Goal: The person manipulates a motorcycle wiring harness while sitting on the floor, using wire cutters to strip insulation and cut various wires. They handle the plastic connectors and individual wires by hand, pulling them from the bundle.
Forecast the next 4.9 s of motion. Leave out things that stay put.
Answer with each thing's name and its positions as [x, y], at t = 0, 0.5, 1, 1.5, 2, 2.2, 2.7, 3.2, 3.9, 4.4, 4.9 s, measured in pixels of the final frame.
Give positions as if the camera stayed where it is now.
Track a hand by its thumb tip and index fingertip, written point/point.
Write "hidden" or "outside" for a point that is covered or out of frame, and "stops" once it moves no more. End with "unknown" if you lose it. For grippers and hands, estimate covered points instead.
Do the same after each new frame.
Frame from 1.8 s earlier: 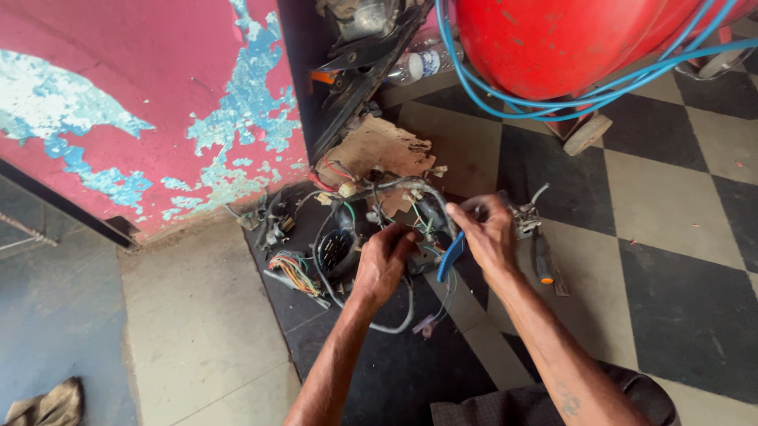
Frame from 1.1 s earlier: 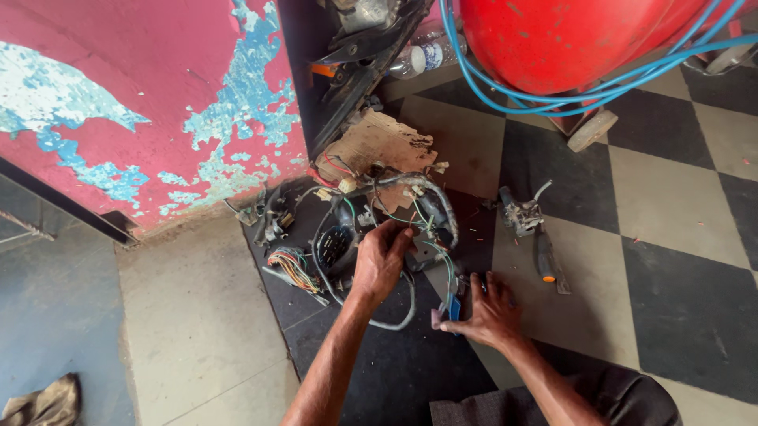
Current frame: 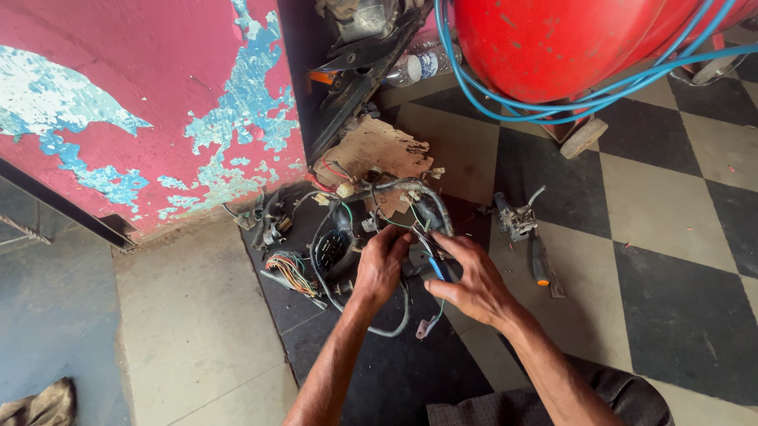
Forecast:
left hand: [407, 234]/[410, 239] [411, 233]/[410, 231] [409, 234]/[410, 234] [408, 234]/[410, 232] [408, 235]/[410, 234] [410, 235]/[414, 232] [408, 237]/[411, 228] [407, 239]/[410, 230] [407, 234]/[410, 225] [408, 232]/[409, 232] [432, 249]/[414, 240]
right hand: [429, 288]/[435, 234] [423, 282]/[431, 228] [424, 286]/[431, 232] [426, 289]/[432, 231] [428, 286]/[433, 231] [427, 287]/[432, 234] [424, 290]/[433, 236] [428, 289]/[428, 230] [434, 286]/[436, 236] [447, 279]/[429, 229] [450, 277]/[428, 238]

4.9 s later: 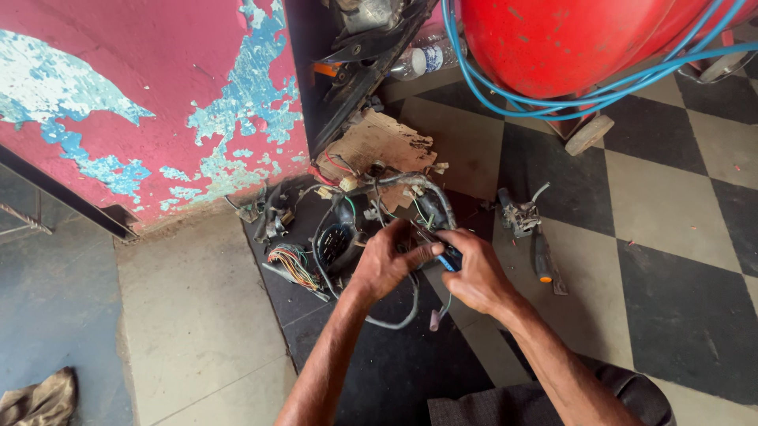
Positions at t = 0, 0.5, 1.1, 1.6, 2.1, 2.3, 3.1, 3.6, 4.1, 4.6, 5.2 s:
blue-handled wire cutters: [441, 252] [437, 254] [467, 212] [493, 270] [477, 301] [483, 298] [457, 342] [464, 292] stops
left hand: [436, 245]/[418, 237] [435, 243]/[396, 246] [430, 247]/[404, 248] [429, 242]/[401, 246] [385, 210]/[389, 220] [386, 223]/[384, 220] [340, 211]/[337, 213] [323, 208]/[322, 207] [300, 201]/[298, 200] [300, 203]/[296, 205] [422, 234]/[417, 230]
right hand: [453, 274]/[432, 235] [446, 278]/[431, 243] [457, 237]/[458, 218] [483, 245]/[479, 257] [443, 267]/[440, 266] [460, 253]/[456, 264] [432, 295]/[439, 291] [425, 222]/[426, 221] [483, 231]/[485, 229] [489, 240]/[487, 241] [460, 261]/[438, 240]

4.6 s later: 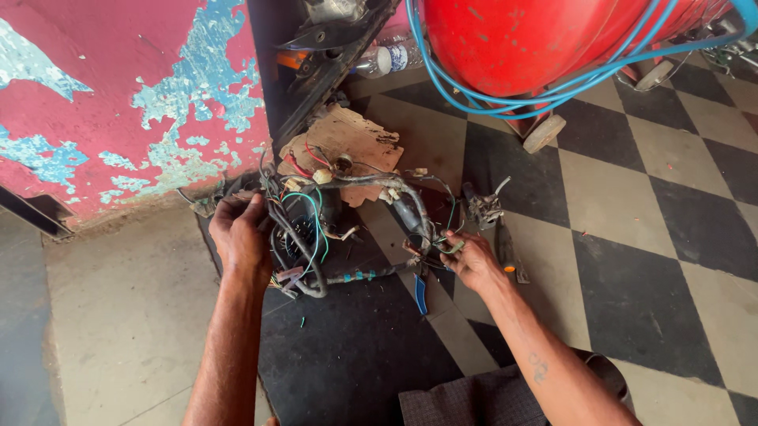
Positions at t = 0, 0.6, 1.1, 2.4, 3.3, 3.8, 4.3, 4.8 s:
motorcycle wiring harness: [353, 230] [360, 229] [370, 231] [383, 236] [401, 226] [396, 244] [407, 238] [408, 245]
left hand: [259, 195]/[255, 197] [386, 225]/[381, 221] [266, 239]/[237, 251] [390, 290]/[392, 271] [372, 192]/[364, 174] [410, 242]/[371, 204] [419, 255]/[389, 204] [424, 238]/[391, 192]
right hand: [450, 233]/[449, 234] [424, 249]/[402, 231] [430, 240]/[439, 231] [308, 257]/[328, 233] [440, 251]/[398, 209] [333, 203]/[329, 179] [394, 145]/[398, 133] [413, 141]/[405, 142]

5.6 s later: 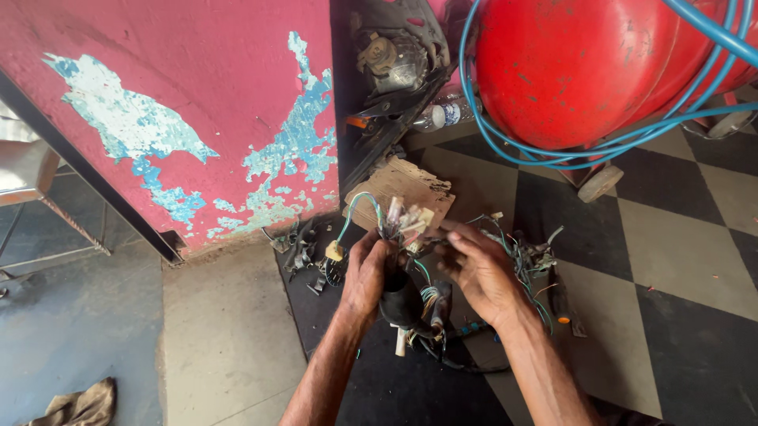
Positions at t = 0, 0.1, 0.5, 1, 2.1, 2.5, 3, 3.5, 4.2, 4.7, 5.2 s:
motorcycle wiring harness: [426, 286] [427, 287] [418, 284] [421, 284] [419, 286] [418, 288] [419, 288] [426, 293] [434, 298] [433, 300] [430, 294]
left hand: [391, 247]/[400, 247] [392, 245]/[401, 243] [379, 230]/[393, 238] [389, 235]/[400, 234] [379, 236]/[382, 237] [379, 234]/[381, 239] [392, 237]/[394, 240] [402, 247]/[393, 243] [419, 260]/[410, 241] [415, 270]/[422, 258] [418, 260]/[403, 232]
right hand: [454, 236]/[443, 227] [439, 241]/[428, 233] [435, 254]/[437, 245] [423, 230]/[429, 220] [425, 260]/[433, 251] [438, 279]/[439, 273] [418, 248]/[416, 230] [417, 251]/[420, 227] [432, 252]/[431, 253] [424, 248]/[430, 255] [441, 237]/[439, 247]

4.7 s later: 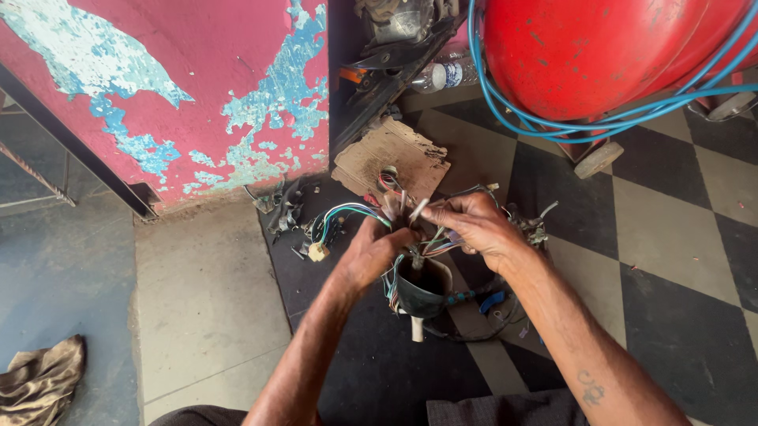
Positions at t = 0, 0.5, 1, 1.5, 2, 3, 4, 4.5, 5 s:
motorcycle wiring harness: [431, 270] [429, 264] [427, 265] [427, 264] [428, 266] [429, 265] [432, 263] [434, 262] [430, 254]
left hand: [415, 238]/[422, 225] [420, 227]/[405, 196] [402, 220]/[403, 205] [400, 219]/[403, 213] [402, 216]/[405, 202] [410, 220]/[406, 208] [413, 220]/[413, 208] [410, 217]/[410, 208] [421, 218]/[406, 200]
right hand: [426, 214]/[431, 223] [445, 204]/[441, 215] [455, 240]/[457, 233] [466, 237]/[465, 209] [438, 240]/[438, 223] [405, 293]/[414, 267] [431, 261]/[431, 247] [458, 229]/[457, 215] [458, 223]/[460, 213]

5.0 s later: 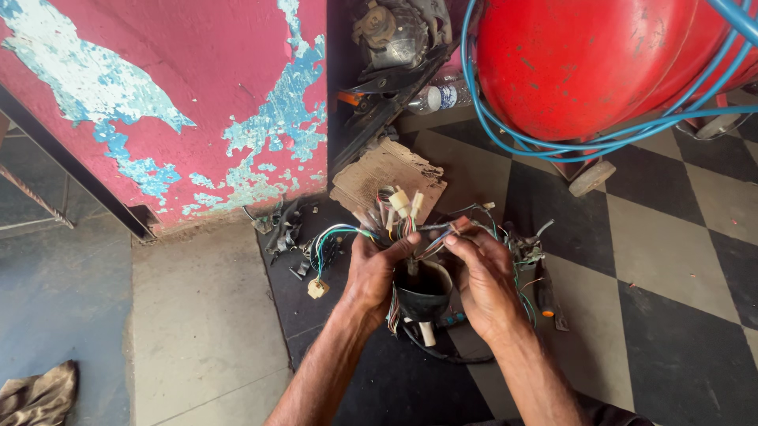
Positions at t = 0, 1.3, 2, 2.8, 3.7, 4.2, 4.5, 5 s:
motorcycle wiring harness: [426, 272] [431, 278] [436, 286] [437, 278] [442, 285] stops
left hand: [417, 236]/[403, 218] [417, 235]/[404, 216] [432, 246]/[409, 221] [418, 236]/[427, 242] [421, 240]/[436, 235] [429, 242]/[442, 243] [426, 246]/[444, 248] [431, 248]/[440, 241]
right hand: [453, 241]/[455, 231] [450, 244]/[461, 226] [458, 240]/[463, 218] [453, 231]/[467, 214] [464, 217]/[453, 214] [452, 226]/[452, 221] [457, 230]/[447, 224] [453, 223]/[447, 221]

